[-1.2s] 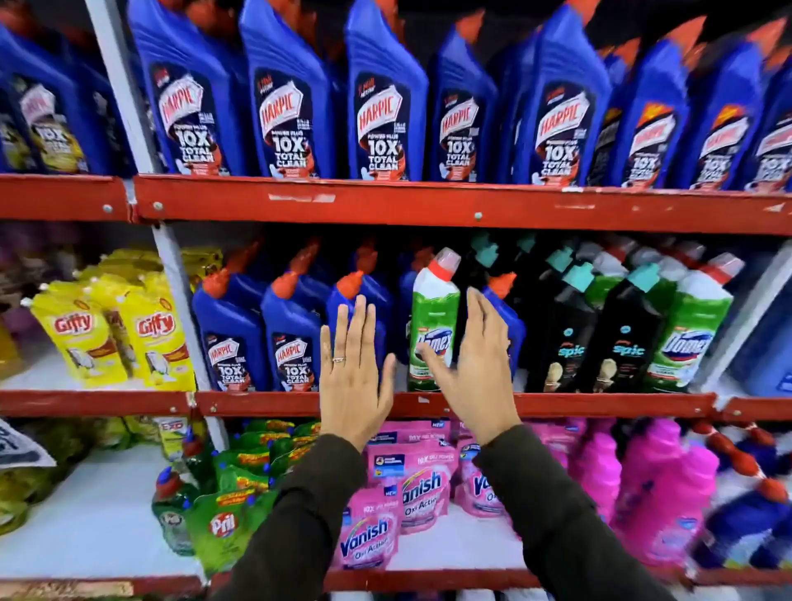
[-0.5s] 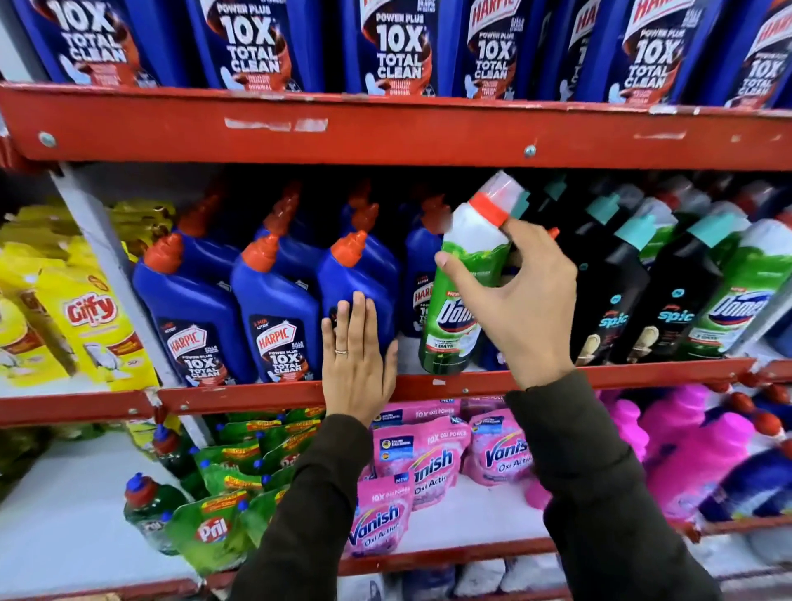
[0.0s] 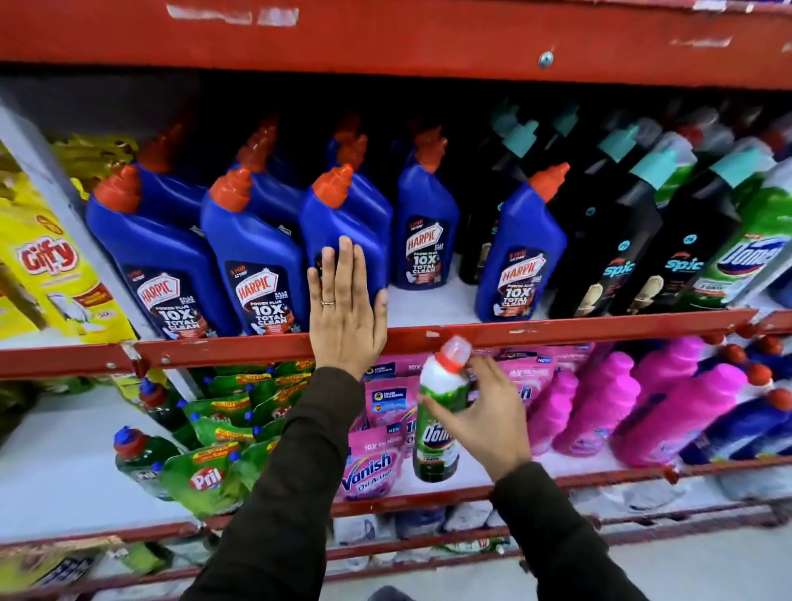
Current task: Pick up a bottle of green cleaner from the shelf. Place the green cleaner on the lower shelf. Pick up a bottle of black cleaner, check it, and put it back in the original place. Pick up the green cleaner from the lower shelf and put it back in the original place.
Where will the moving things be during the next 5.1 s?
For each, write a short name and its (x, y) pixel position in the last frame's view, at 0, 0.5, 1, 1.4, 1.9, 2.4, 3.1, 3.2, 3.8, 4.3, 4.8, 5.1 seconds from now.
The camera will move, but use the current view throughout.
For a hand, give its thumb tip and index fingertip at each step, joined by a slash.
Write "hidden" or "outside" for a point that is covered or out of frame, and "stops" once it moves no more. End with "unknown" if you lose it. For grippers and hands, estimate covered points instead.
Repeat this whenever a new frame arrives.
green Domex cleaner bottle: (441, 413) (448, 443) (450, 445) (450, 445) (450, 445) (450, 445) (450, 445) (450, 445) (450, 445) (450, 445) (450, 444) (477, 419)
blue Harpic bottle with orange cap: (521, 252) (521, 252) (521, 252) (495, 248) (434, 257) (441, 260) stops
black Spic bottle with teal cap: (684, 242) (684, 242) (684, 242) (684, 242) (684, 242) (684, 242) (730, 226) (740, 235) (527, 238) (524, 247) stops
right hand: (418, 395)/(449, 366) (428, 445)/(462, 407) (512, 270)/(575, 228) (471, 220)/(508, 199) (401, 239)/(453, 201) (697, 184)/(771, 173) (725, 184)/outside (731, 181)/outside (502, 199)/(559, 174) (511, 229)/(561, 193) (429, 440)/(468, 414) (465, 406)/(493, 389)

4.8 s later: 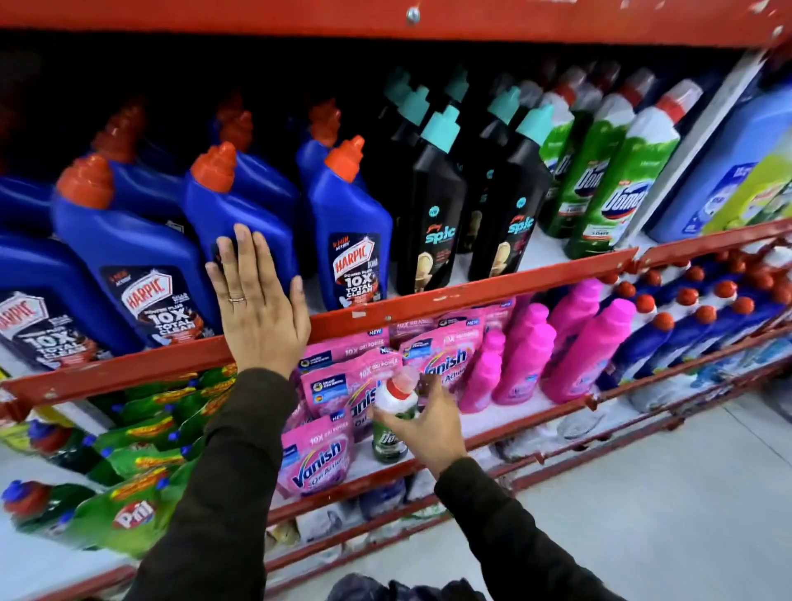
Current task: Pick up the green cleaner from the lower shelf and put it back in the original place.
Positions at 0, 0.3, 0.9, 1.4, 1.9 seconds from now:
green Domex cleaner bottle: (394, 418) (415, 388) (606, 178) (575, 183) (577, 186)
right hand: (373, 418)/(408, 386) (402, 378)/(427, 357) (595, 149)/(655, 129) (561, 149)/(608, 136) (569, 162)/(623, 130)

